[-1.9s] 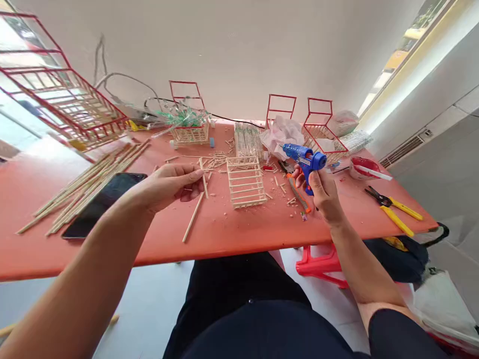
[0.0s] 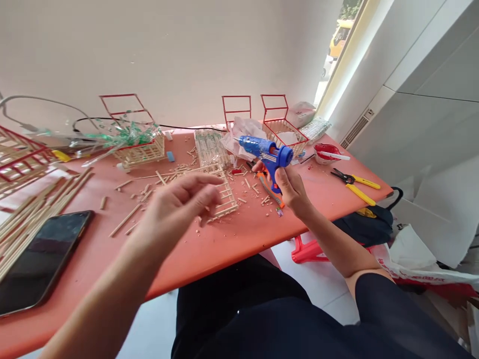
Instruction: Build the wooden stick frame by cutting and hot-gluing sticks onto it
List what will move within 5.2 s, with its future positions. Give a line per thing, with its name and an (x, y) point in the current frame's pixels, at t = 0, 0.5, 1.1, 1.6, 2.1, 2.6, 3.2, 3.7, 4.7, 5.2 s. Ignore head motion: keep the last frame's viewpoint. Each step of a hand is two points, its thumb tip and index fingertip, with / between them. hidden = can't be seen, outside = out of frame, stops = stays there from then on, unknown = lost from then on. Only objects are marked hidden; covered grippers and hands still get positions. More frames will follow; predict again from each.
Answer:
blue hot glue gun: (268, 157) (247, 167) (241, 176) (238, 176) (241, 175) (237, 174) (232, 174) (246, 148) (242, 138) (246, 142)
small stick basket with red handle: (284, 133) (284, 133) (284, 133) (284, 133) (284, 133) (284, 133) (279, 134) (286, 119) (282, 135) (284, 135)
left hand: (218, 182)/(221, 181) (278, 204)/(263, 194) (267, 206)/(262, 201) (264, 206)/(259, 203) (266, 207)/(261, 205) (263, 206)/(257, 205) (262, 203)/(256, 201) (274, 184)/(266, 181) (269, 174)/(262, 172) (272, 177)/(266, 176)
right hand: (276, 167)/(254, 167) (261, 181)/(238, 170) (308, 134)/(301, 135) (297, 132)/(306, 135) (302, 150)/(301, 152) (300, 151)/(299, 152) (285, 147)/(284, 144) (291, 133)/(290, 129) (291, 150)/(288, 147) (299, 125)/(293, 126)

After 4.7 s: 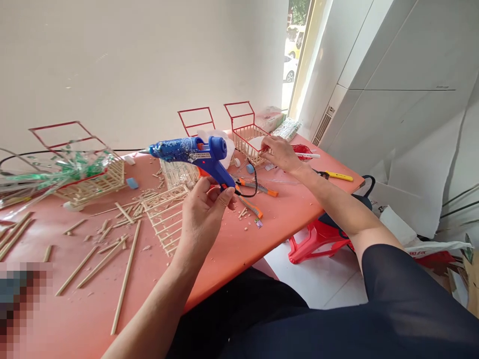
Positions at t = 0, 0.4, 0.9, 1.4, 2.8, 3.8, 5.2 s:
blue hot glue gun: (197, 155) (202, 158) (202, 163) (203, 162) (221, 167) (231, 169) (247, 180)
translucent glue stick: hidden hidden hidden hidden (276, 169) (289, 177) (290, 185)
left hand: (234, 187)/(228, 186) (237, 190)/(232, 190) (235, 190)/(231, 191) (237, 188)/(231, 190) (255, 198)/(246, 198) (248, 202)/(243, 205) (254, 208)/(249, 214)
right hand: (263, 154)/(259, 152) (268, 128)/(263, 129) (257, 135)/(261, 137) (276, 125)/(279, 128) (301, 171)/(301, 181) (305, 181)/(297, 189) (289, 186)/(285, 195)

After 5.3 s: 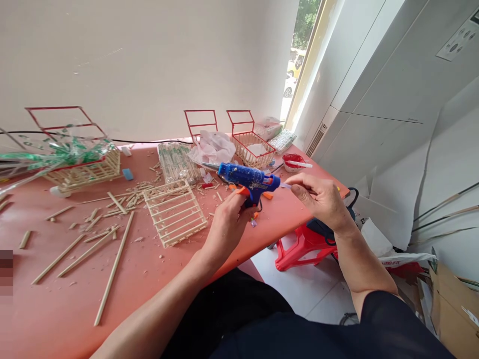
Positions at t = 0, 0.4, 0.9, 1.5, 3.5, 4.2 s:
blue hot glue gun: (248, 181) (250, 182) (246, 176) (241, 180) hidden (232, 177)
translucent glue stick: (287, 185) (290, 187) (284, 181) (279, 184) (277, 184) (285, 179)
right hand: (287, 186)/(283, 191) (289, 188)/(290, 193) (286, 184)/(282, 182) (284, 182)/(278, 184) (275, 186)/(274, 190) (286, 201)/(265, 169)

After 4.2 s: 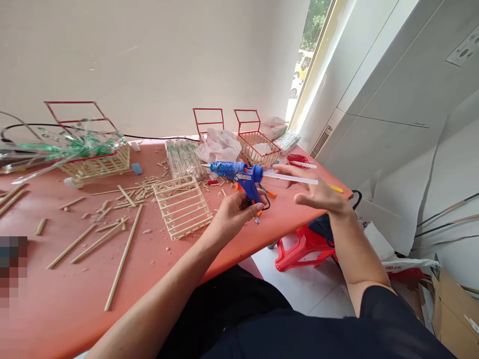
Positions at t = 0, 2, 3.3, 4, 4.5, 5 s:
blue hot glue gun: (238, 175) (234, 167) (222, 179) stops
short wooden stick: (126, 195) hidden (85, 165) (80, 161) (76, 160) (71, 159)
translucent glue stick: (290, 178) (281, 163) (270, 169) stops
right hand: (291, 199)/(271, 168) (230, 178)/(227, 189) (219, 186)/(227, 199) (218, 185)/(229, 198) (219, 186)/(237, 200) (219, 187)/(240, 198)

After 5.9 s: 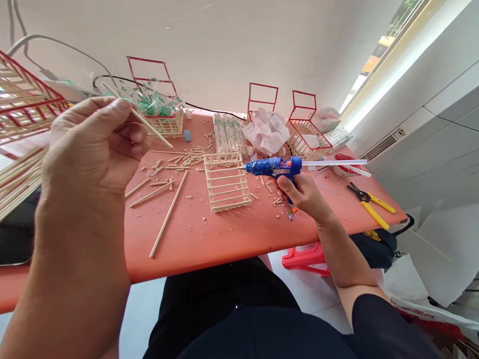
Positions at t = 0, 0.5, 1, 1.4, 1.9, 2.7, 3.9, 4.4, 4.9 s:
blue hot glue gun: (275, 169) (276, 177) (275, 178) (291, 178) (281, 194) (281, 195) (357, 131) (300, 181) (322, 193)
short wooden stick: (137, 115) (133, 112) (131, 112) (129, 111) (127, 110) (125, 110) hidden hidden (196, 139)
translucent glue stick: (334, 163) (336, 171) (335, 174) (351, 173) (344, 187) (343, 188) (383, 204) (310, 218) (305, 227)
left hand: (140, 102)/(119, 111) (132, 103)/(112, 110) (128, 108)/(113, 109) (133, 103)/(113, 109) (133, 111)/(108, 108) (131, 112)/(108, 108) unknown
right hand: (276, 176)/(283, 194) (275, 185)/(290, 200) (274, 187)/(289, 199) (293, 187)/(297, 207) (281, 203)/(291, 216) (281, 206)/(291, 215) (335, 155)/(324, 142) (313, 189)/(306, 181) (315, 191)/(310, 173)

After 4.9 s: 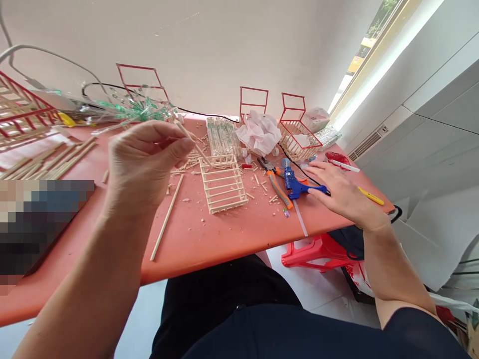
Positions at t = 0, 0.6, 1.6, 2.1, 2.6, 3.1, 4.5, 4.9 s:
short wooden stick: (192, 143) (226, 169) (238, 178) stops
left hand: (210, 145)/(185, 140) (230, 159)/(221, 162) unknown
right hand: (308, 187)/(302, 170) (223, 173)/(229, 174) (239, 178)/(248, 184) (241, 179)/(247, 185) (244, 178)/(247, 186) (243, 179)/(246, 186) (246, 185)/(247, 191) (253, 169)/(257, 176)

